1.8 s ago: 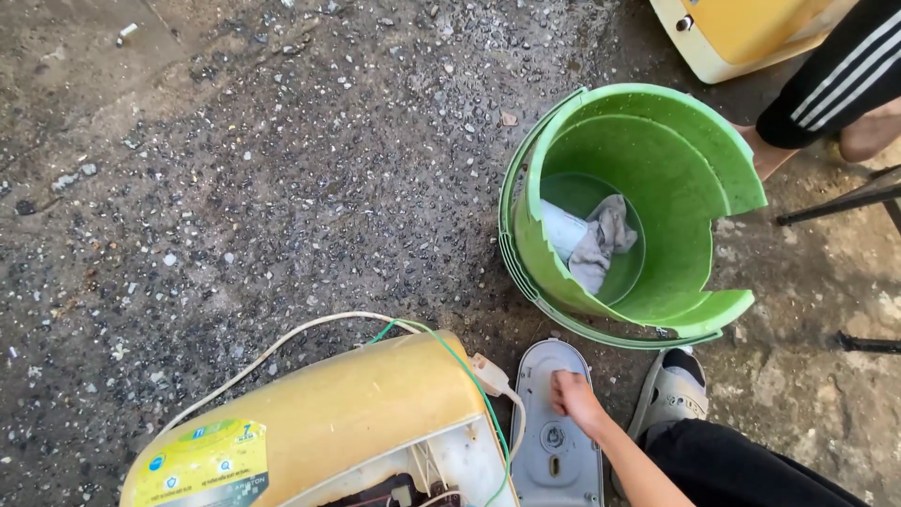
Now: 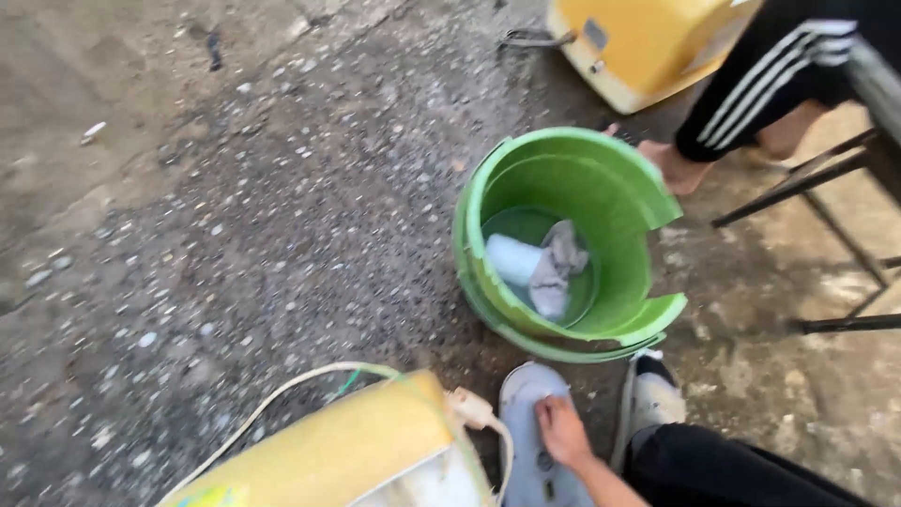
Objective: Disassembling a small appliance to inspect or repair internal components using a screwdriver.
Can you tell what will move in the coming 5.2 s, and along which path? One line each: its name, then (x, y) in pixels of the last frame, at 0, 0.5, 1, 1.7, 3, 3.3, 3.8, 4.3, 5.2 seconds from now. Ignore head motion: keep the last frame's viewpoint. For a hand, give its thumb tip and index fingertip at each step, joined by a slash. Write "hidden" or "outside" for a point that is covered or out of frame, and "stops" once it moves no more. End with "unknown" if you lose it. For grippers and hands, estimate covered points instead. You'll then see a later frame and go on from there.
green wire: (422, 383) (422, 383) (422, 383) (412, 390) (401, 442) stops
small metal screw: hidden hidden hidden hidden hidden hidden hidden (559, 402) outside
right hand: (541, 407)/(540, 410) (561, 414)/(558, 409) (552, 405)/(543, 407) (395, 378)/(393, 379) (631, 505)/outside outside (603, 430)/(597, 425) (561, 409)/(565, 409) outside

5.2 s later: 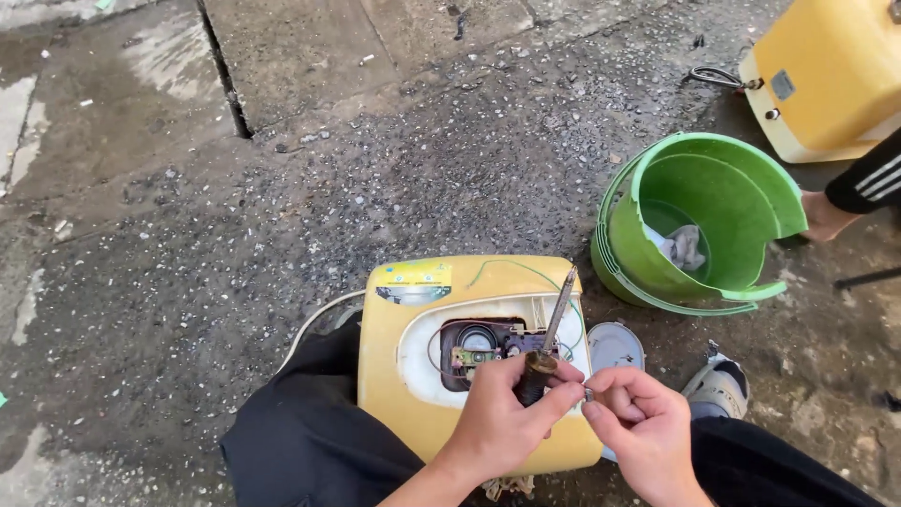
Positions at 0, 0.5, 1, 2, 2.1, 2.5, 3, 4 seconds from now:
dark-handled screwdriver: (541, 362) (544, 407) (543, 425) (536, 377) (536, 373) (486, 339) (370, 312) (468, 300)
green wire: (543, 276) (543, 276) (543, 276) (543, 276) (543, 276) (543, 276) (527, 285) (549, 306)
small metal screw: (587, 394) (580, 418) (574, 426) hidden hidden hidden hidden hidden
left hand: (576, 385)/(575, 388) (569, 417)/(529, 441) (570, 433)/(555, 444) unknown
right hand: (589, 400)/(591, 386) (581, 418)/(578, 405) (584, 425)/(573, 425) (573, 414)/(570, 419) (574, 404)/(569, 412) (567, 349)/(562, 348) (480, 264)/(491, 260) (527, 300)/(524, 318)

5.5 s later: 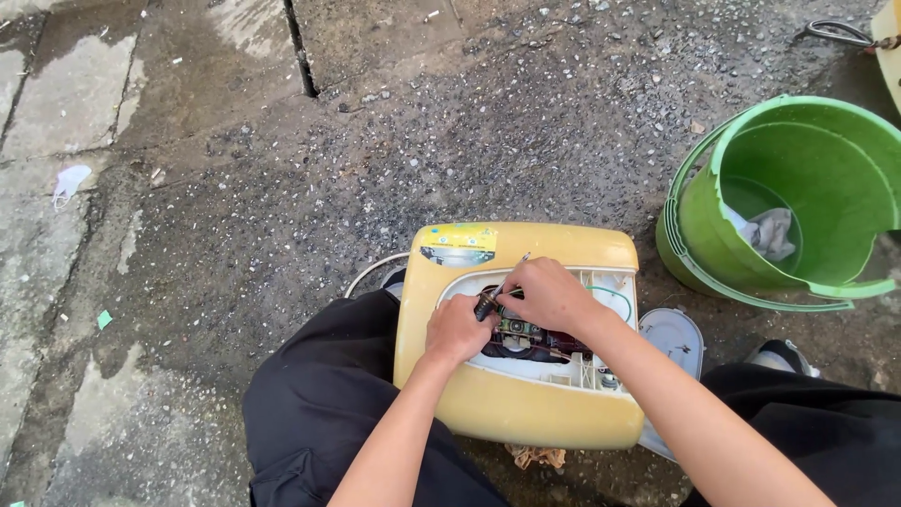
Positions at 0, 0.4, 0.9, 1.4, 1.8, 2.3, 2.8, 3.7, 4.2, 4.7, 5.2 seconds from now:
dark-handled screwdriver: (490, 297) (492, 293) (492, 293) (483, 296) (484, 298) (487, 294) (490, 301) (432, 329) (415, 309) (431, 313) (449, 318)
green wire: (602, 289) (602, 285) (597, 282) (570, 277) stops
left hand: (495, 318)/(489, 326) (494, 320)/(494, 323) (495, 315)/(493, 317) (490, 316)/(490, 324) (487, 319)/(489, 330) (486, 310)/(479, 321) (490, 318)/(480, 320) (422, 349)/(422, 319) (404, 336)/(407, 312) (443, 315)/(445, 306) (461, 315)/(461, 313)
right hand: (507, 297)/(506, 301) (515, 290)/(518, 276) (516, 289)/(524, 293) (513, 322)/(517, 326) (512, 325)/(515, 327) (505, 304)/(501, 305) (502, 311)/(498, 310) (492, 321)/(496, 313) (493, 324)/(488, 320) stops

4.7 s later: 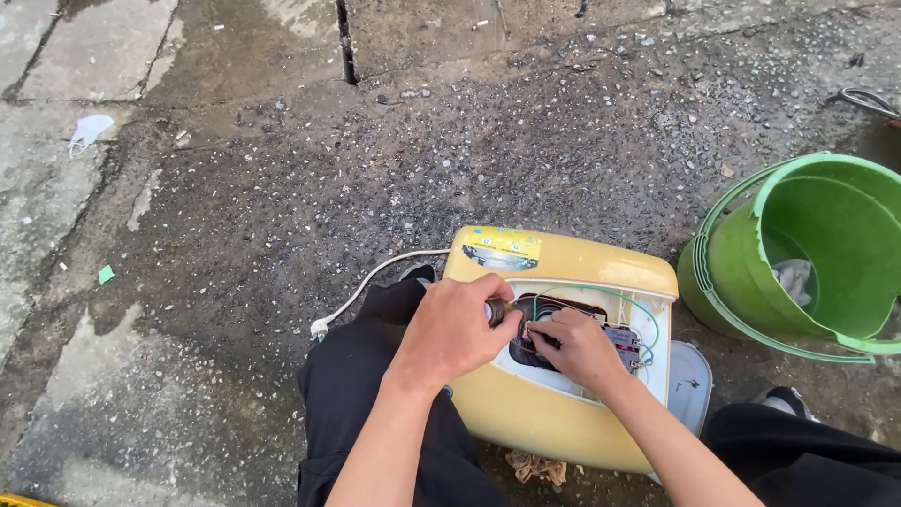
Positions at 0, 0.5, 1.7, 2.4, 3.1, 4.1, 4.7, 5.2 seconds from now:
dark-handled screwdriver: (496, 311) (509, 319) hidden hidden (543, 316) stops
green wire: (602, 289) (607, 292) (625, 301) (630, 309) (620, 298) stops
left hand: (510, 314)/(509, 306) (525, 318)/(521, 316) (555, 302)/(549, 298) (576, 291)/(540, 286) (554, 321)/(547, 281) (539, 317)/(544, 299) (564, 324)/(530, 303) (565, 302)/(524, 289)
right hand: (535, 335)/(533, 331) (536, 334)/(532, 330) (547, 336)/(548, 350) (540, 331)/(541, 339) (551, 323)/(543, 323) stops

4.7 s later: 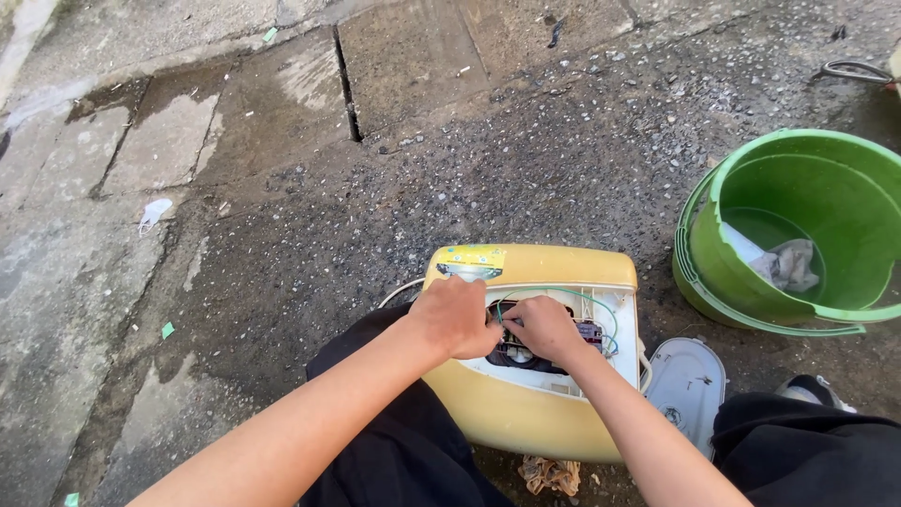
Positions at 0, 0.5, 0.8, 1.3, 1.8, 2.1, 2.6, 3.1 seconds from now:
left hand: (500, 315)/(477, 302) (504, 297)/(477, 291) (475, 314)/(493, 287) (500, 320)/(489, 291) (503, 320)/(472, 302) (485, 321)/(496, 313) (488, 317)/(478, 319) (495, 315)/(472, 321)

